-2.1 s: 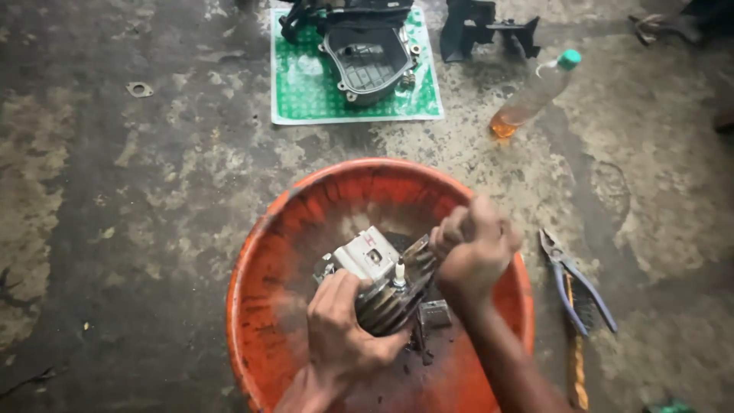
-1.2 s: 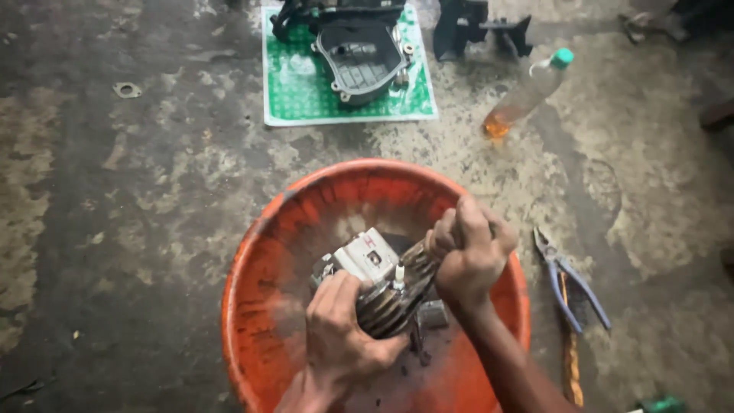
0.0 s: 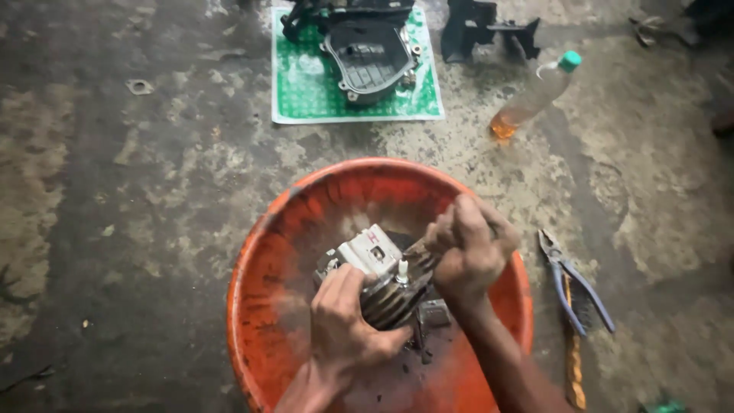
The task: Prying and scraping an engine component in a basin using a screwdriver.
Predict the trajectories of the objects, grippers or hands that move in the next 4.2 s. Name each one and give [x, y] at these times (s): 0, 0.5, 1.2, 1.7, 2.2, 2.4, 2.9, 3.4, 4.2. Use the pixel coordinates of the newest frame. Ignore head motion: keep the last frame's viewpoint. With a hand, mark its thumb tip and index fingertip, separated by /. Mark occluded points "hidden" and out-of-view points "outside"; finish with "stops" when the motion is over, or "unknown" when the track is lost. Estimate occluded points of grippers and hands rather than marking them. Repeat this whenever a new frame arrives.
green-handled screwdriver: [430, 263] [431, 260] [431, 264] [424, 268] [459, 253] [498, 251] [486, 256] [447, 264] [448, 263]
left hand: [401, 313]/[373, 284] [405, 317]/[373, 282] [403, 311]/[369, 285] [395, 315]/[367, 273] [379, 328]/[345, 291] [380, 331]/[349, 296] [381, 333]/[351, 295] [381, 331]/[351, 294] [383, 329]/[353, 288]
right hand: [469, 210]/[461, 241] [466, 184]/[464, 220] [476, 196]/[472, 236] [456, 230]/[451, 248] [524, 211]/[516, 251] [592, 192]/[576, 237] [571, 211]/[548, 263] [467, 225]/[464, 237] [491, 213]/[483, 227]

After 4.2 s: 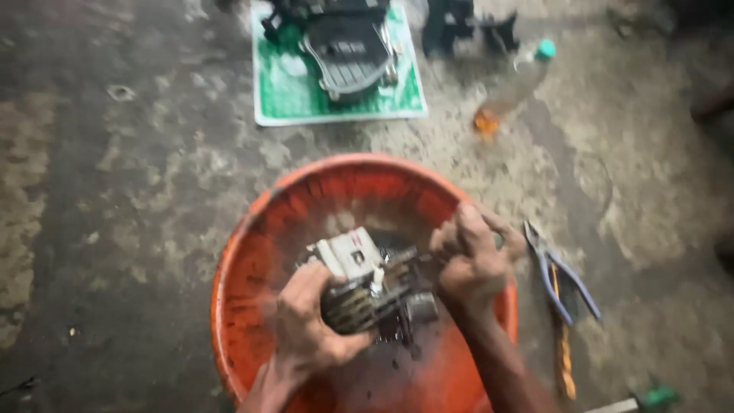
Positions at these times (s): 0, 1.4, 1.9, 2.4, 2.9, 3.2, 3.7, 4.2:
finned metal engine cylinder head: [364, 282] [364, 285] [362, 284] [365, 285] [366, 286] [364, 284] [361, 285] [350, 297]
green-handled screwdriver: [430, 256] [463, 252] [480, 248] [464, 265] [462, 268] [446, 258] [431, 265] [448, 269]
left hand: [368, 324]/[337, 284] [364, 329]/[334, 291] [362, 327]/[333, 288] [371, 325]/[336, 287] [371, 326]/[335, 289] [371, 326]/[339, 292] [366, 325]/[334, 296] [346, 350]/[316, 313]
right hand: [471, 204]/[464, 219] [524, 198]/[515, 233] [541, 192]/[529, 231] [536, 216]/[526, 258] [533, 207]/[526, 248] [498, 194]/[492, 223] [486, 207]/[476, 246] [485, 212]/[465, 241]

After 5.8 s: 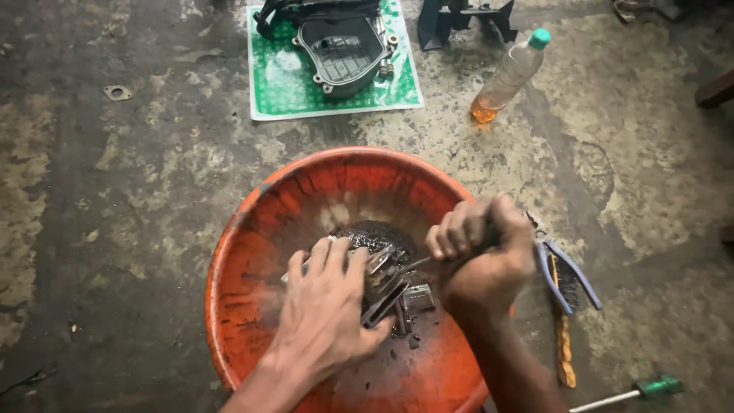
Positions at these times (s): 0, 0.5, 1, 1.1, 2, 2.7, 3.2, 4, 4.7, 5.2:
finned metal engine cylinder head: [367, 285] [340, 275] [367, 283] [370, 282] [370, 281] [362, 280] [365, 283] [363, 281] stops
green-handled screwdriver: [431, 259] [436, 247] [440, 238] [447, 236] [408, 256] [445, 243] [472, 234] [417, 253] [404, 256] [421, 248]
left hand: [388, 319]/[362, 247] [370, 311]/[368, 254] [387, 320]/[371, 261] [387, 320]/[372, 260] [386, 314]/[373, 264] [377, 318]/[368, 260] [386, 317]/[371, 262] [385, 317]/[373, 258] [384, 316]/[369, 258] [384, 314]/[375, 256]
right hand: [514, 199]/[484, 233] [352, 297]/[363, 298] [475, 176]/[462, 197] [504, 169]/[483, 198] [450, 193]/[430, 225] [467, 172]/[449, 204] [574, 180]/[527, 200] [546, 196]/[506, 236] [481, 214]/[459, 242] [475, 187]/[460, 217]

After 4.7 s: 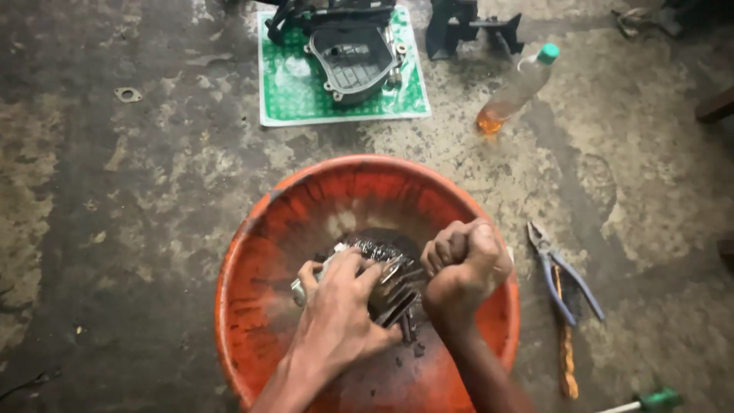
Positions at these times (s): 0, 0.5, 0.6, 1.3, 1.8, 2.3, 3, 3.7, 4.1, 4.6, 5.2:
finned metal engine cylinder head: [376, 290] [377, 290] [372, 294] [378, 288] [339, 252] [377, 291] stops
green-handled screwdriver: [421, 271] [437, 262] [435, 262] [423, 264] [389, 311] [466, 251] [445, 244] [450, 269] [448, 265] [436, 280] [561, 222]
right hand: [501, 230]/[477, 258] [493, 203]/[477, 232] [454, 252]/[436, 282] [479, 200]/[468, 226] [501, 209]/[488, 235] [539, 189]/[526, 225] [477, 216]/[469, 246] [501, 212]/[497, 240] [484, 211]/[485, 233] [464, 248]/[460, 272] [633, 175]/[620, 208]

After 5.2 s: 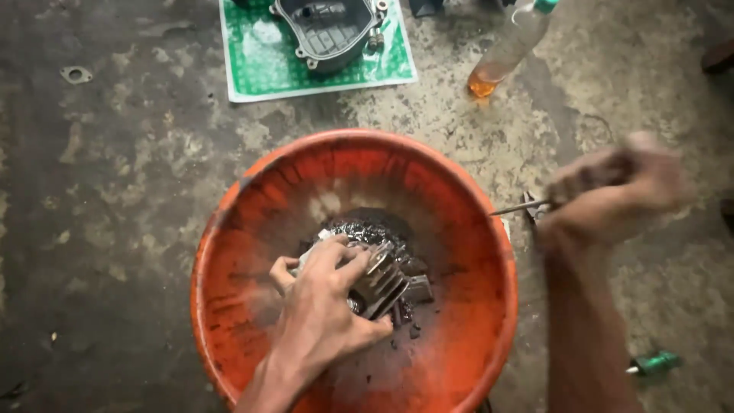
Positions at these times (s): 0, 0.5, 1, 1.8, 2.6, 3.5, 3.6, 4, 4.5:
green-handled screwdriver: [549, 202] [446, 250] [479, 231] [465, 235] [450, 231] [436, 242] [426, 249] [435, 247] [427, 243]
right hand: [625, 147]/[612, 183] [499, 191]/[499, 226] [528, 181]/[522, 220] [514, 182]/[502, 214] [514, 175]/[488, 193] [497, 185]/[482, 214] [491, 192]/[479, 215] [510, 187]/[493, 220] [485, 188]/[474, 214]

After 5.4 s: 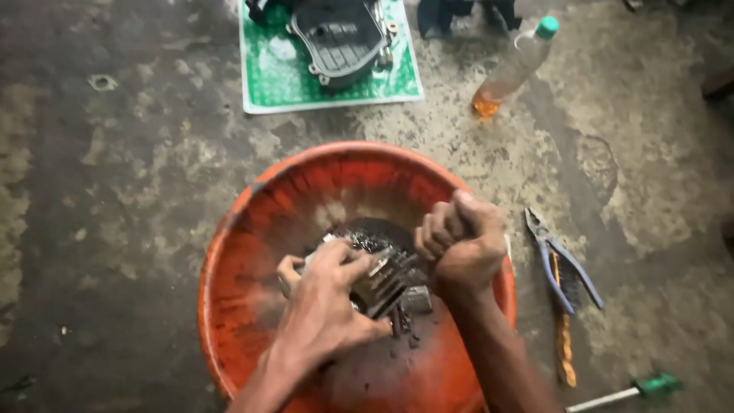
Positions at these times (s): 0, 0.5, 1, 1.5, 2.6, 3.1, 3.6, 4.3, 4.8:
finned metal engine cylinder head: [365, 283] [366, 285] [362, 285] [357, 285] [358, 286] [358, 281] [324, 272] stops
green-handled screwdriver: [416, 258] [499, 238] [388, 274] [399, 268] [386, 270] [425, 258] [380, 229] [371, 214] [354, 227]
left hand: [390, 327]/[378, 262] [385, 327]/[374, 264] [385, 330]/[376, 260] [381, 329]/[367, 266] [383, 333]/[367, 269] [382, 328]/[363, 261] [338, 289]/[328, 238] [340, 293]/[326, 241] [341, 285]/[327, 239]
right hand: [479, 195]/[472, 229] [664, 181]/[589, 242] [447, 257]/[446, 290] [443, 261]/[436, 262] [423, 255]/[424, 283] [479, 256]/[460, 286] [465, 227]/[463, 259] [418, 191]/[405, 222] [405, 248]/[410, 248]

